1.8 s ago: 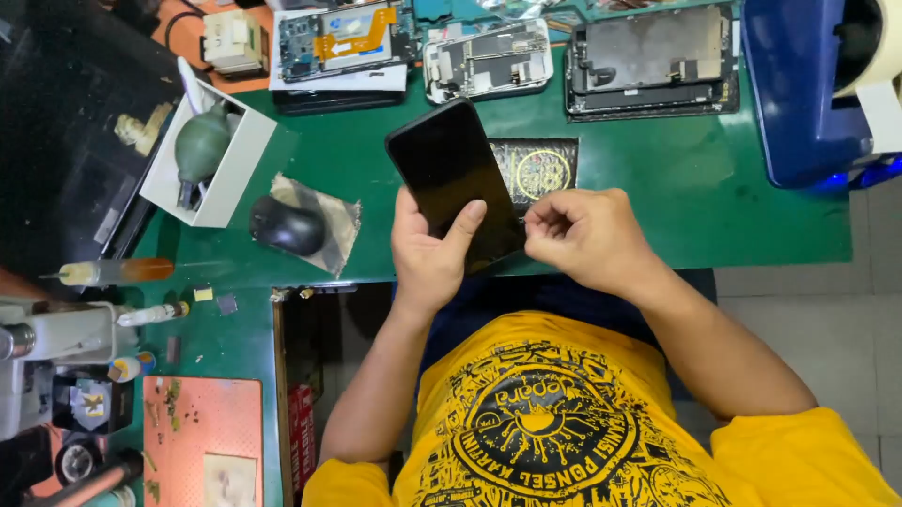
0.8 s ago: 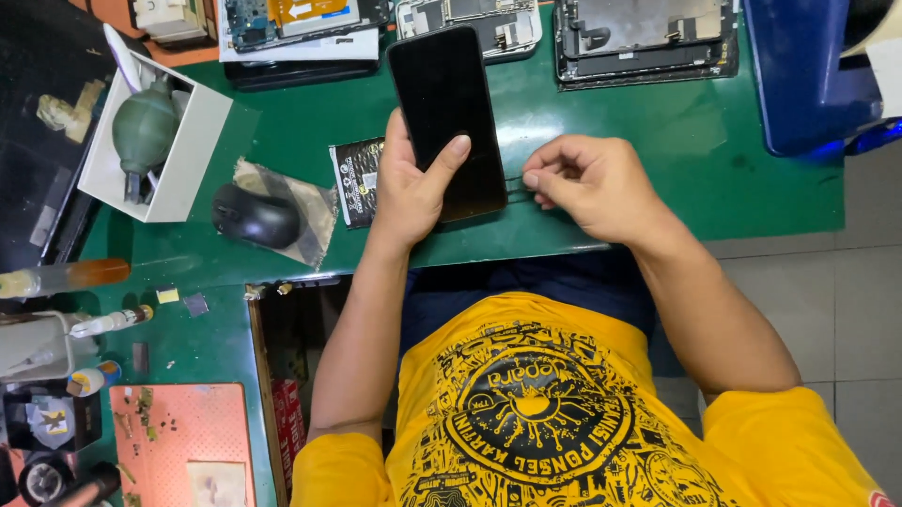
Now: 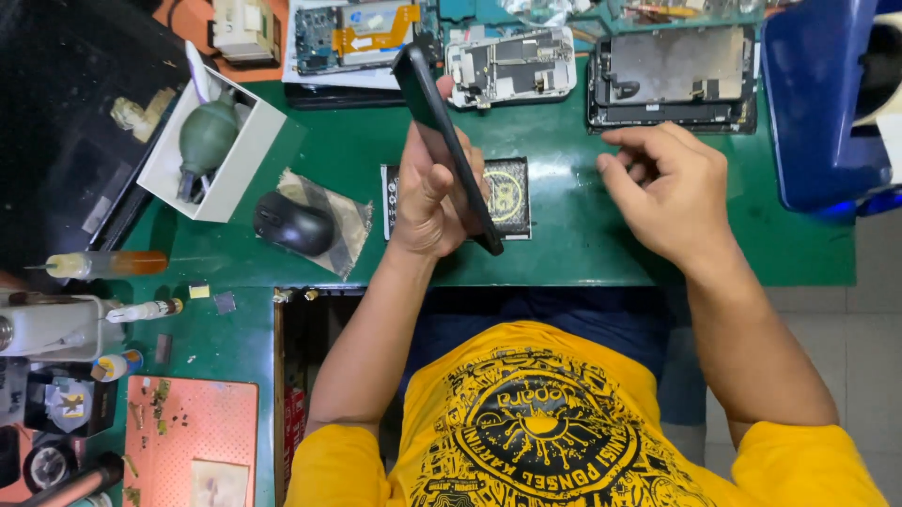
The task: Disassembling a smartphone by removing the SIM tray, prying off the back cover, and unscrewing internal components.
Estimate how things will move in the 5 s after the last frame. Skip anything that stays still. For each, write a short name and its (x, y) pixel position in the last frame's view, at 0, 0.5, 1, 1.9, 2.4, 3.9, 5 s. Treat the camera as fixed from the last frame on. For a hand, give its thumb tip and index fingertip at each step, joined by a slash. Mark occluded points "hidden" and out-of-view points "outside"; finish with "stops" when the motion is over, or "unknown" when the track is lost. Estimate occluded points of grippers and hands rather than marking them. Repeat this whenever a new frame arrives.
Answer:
black smartphone: (447, 148) (467, 62) (495, 67) (498, 59) (515, 62) (563, 228) (560, 136)
left hand: (443, 173)/(443, 83) (434, 54)/outside (529, 57)/(473, 13) (543, 63)/(453, 3) (522, 54)/(483, 23) (574, 261)/(551, 169) (515, 219)/(408, 149)
right hand: (606, 157)/(607, 140) (517, 183)/(509, 111) (542, 155)/(528, 114) (557, 154)/(546, 143) (555, 132)/(545, 102) (605, 256)/(601, 228) (644, 204)/(662, 169)

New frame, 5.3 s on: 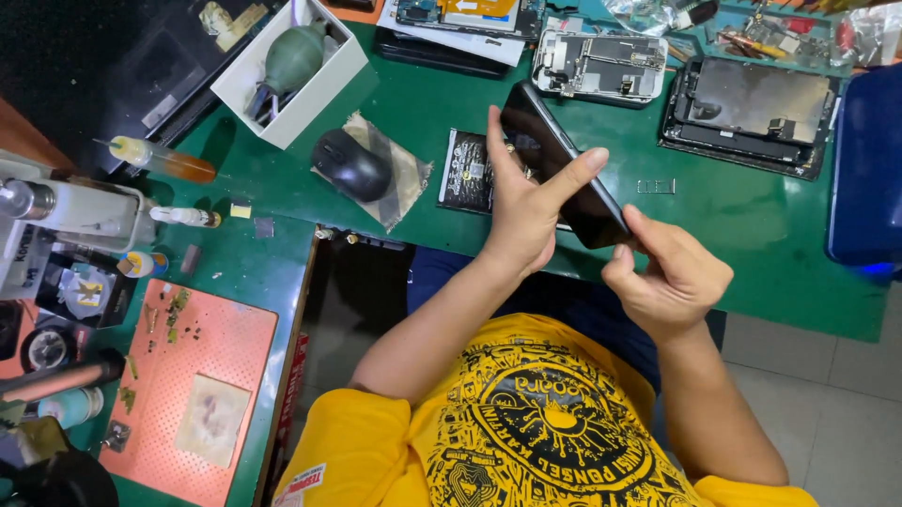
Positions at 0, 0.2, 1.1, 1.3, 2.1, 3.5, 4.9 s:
black smartphone: (564, 165) (561, 166) (577, 164) (594, 186) (608, 182) (566, 157) (644, 150)
left hand: (604, 158)/(493, 111) (600, 165)/(493, 112) (592, 156)/(541, 81) (606, 180)/(577, 95) (619, 234)/(596, 101) (581, 192)/(566, 102) (636, 232)/(619, 60)
right hand: (620, 237)/(630, 215) (618, 240)/(621, 222) (619, 235)/(606, 204) (624, 211)/(618, 177) (650, 154)/(656, 129) (625, 244)/(619, 210) (681, 163)/(699, 96)

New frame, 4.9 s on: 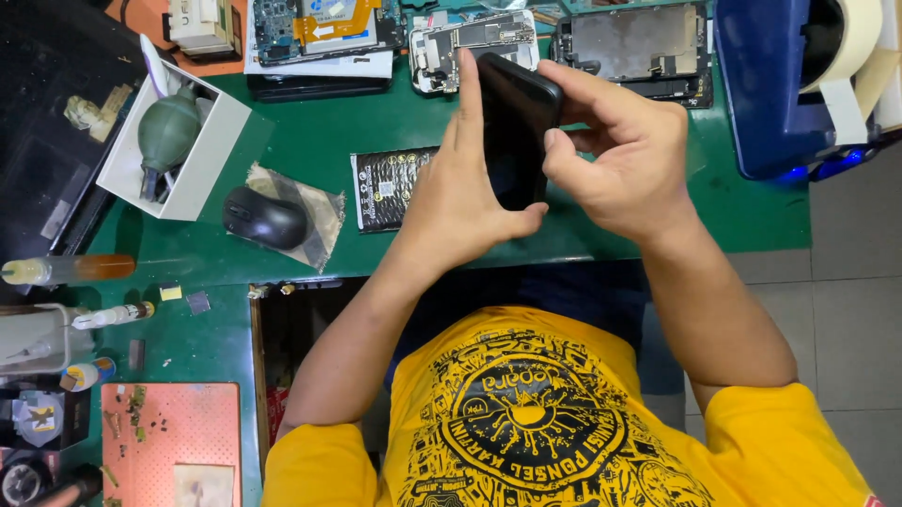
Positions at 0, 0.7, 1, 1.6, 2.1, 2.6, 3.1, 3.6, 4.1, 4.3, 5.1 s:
black smartphone: (517, 134) (531, 138) (539, 141) (535, 148) (547, 156) (537, 228) (529, 212) (534, 280) (533, 295) (531, 291) (531, 302)
left hand: (543, 212)/(461, 54) (528, 221)/(487, 64) (518, 217)/(505, 73) (506, 221)/(518, 78) (508, 226)/(531, 98) (501, 208)/(537, 196) (494, 270)/(502, 171) (545, 351)/(517, 246) (549, 363)/(505, 239) (545, 357)/(495, 234) (511, 337)/(509, 264)
right hand: (556, 137)/(547, 68) (580, 139)/(570, 100) (590, 152)/(569, 117) (585, 168)/(567, 139) (587, 175)/(582, 152) (617, 245)/(598, 214) (600, 248)/(592, 182) (570, 270)/(562, 224) (554, 307)/(547, 240) (576, 285)/(563, 251) (583, 325)/(565, 296)

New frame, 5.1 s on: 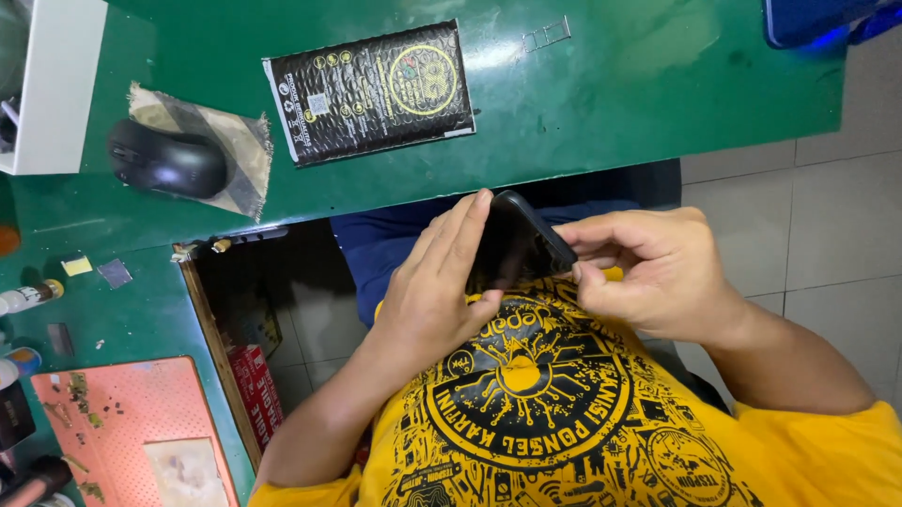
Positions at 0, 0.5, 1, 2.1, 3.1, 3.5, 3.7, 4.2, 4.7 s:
black smartphone: (516, 245) (523, 263) (511, 270) (477, 149) (464, 127) (400, 105) (350, 82) (410, 107) (419, 118)
black phone back cover: hidden hidden hidden (491, 142) (484, 107) (393, 105) (341, 83) (404, 104) (414, 115)
left hand: (493, 285)/(484, 200) (469, 297)/(517, 220) (474, 260)/(513, 224) (484, 228)/(468, 120) (446, 203)/(405, 129) (346, 124)/(319, 44) (288, 83)/outside (387, 93)/(426, 31) (413, 142)/(410, 31)
right hand: (580, 269)/(558, 235) (581, 280)/(563, 240) (577, 269)/(560, 244) (504, 274)/(513, 129) (496, 205)/(513, 84) (404, 254)/(425, 111) (422, 174)/(414, 98) (546, 118)/(549, 91) (560, 84)/(595, 16)

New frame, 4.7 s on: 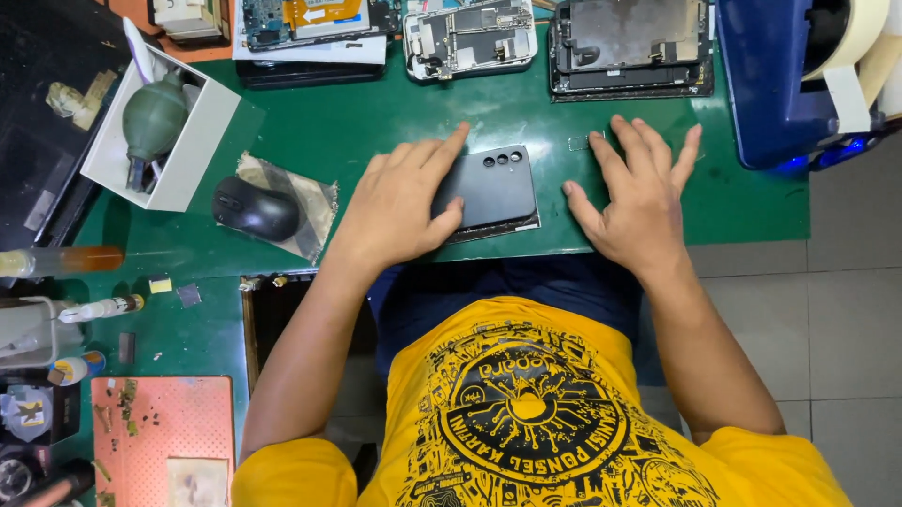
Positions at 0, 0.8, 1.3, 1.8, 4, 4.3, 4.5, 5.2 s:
black phone back cover: (458, 192) (448, 151) (444, 128) (446, 131) hidden (440, 159) (446, 145) (441, 126)
left hand: (455, 210)/(462, 136) (411, 166)/(394, 117) (398, 148)/(366, 100) (424, 164)/(374, 105) (432, 177)/(397, 149) (432, 176)/(390, 133) (427, 173)/(379, 119) (415, 169)/(368, 101)
right hand: (568, 179)/(594, 136) (531, 140)/(524, 109) (525, 130)/(531, 92) (525, 128)/(527, 98) unknown

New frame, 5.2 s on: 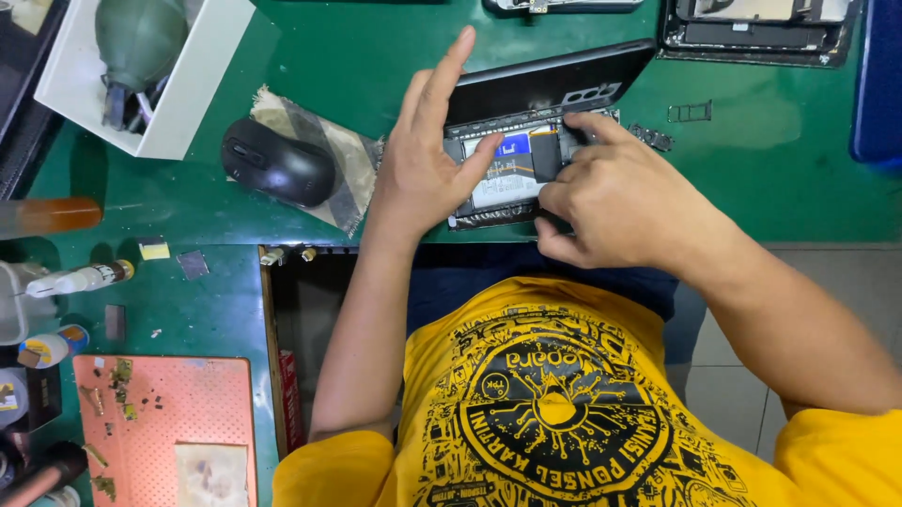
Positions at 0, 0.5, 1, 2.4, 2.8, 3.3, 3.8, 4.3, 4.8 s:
black phone back cover: (547, 85) (549, 84) (553, 80) (550, 69) (551, 76) (547, 67) stops
SIM tray: (689, 111) (689, 111) (689, 111) (689, 111) (689, 111) (693, 121) (586, 46) (585, 36) (585, 36)
left hand: (499, 135)/(466, 41) (500, 137)/(471, 40) (501, 131)/(470, 32) (471, 80)/(462, 11) (471, 81)/(493, 45) (504, 117)/(491, 61) (556, 228)/(536, 141) (563, 216)/(550, 112) (566, 218)/(552, 107)
right hand: (545, 221)/(569, 216) (536, 220)/(559, 213) (589, 185)/(616, 195) (603, 94)/(622, 55) (702, 156)/(724, 120) (706, 128)/(720, 112) (614, 45)/(616, 32) (700, 9)/(688, 4) (724, 10)/(712, 1)

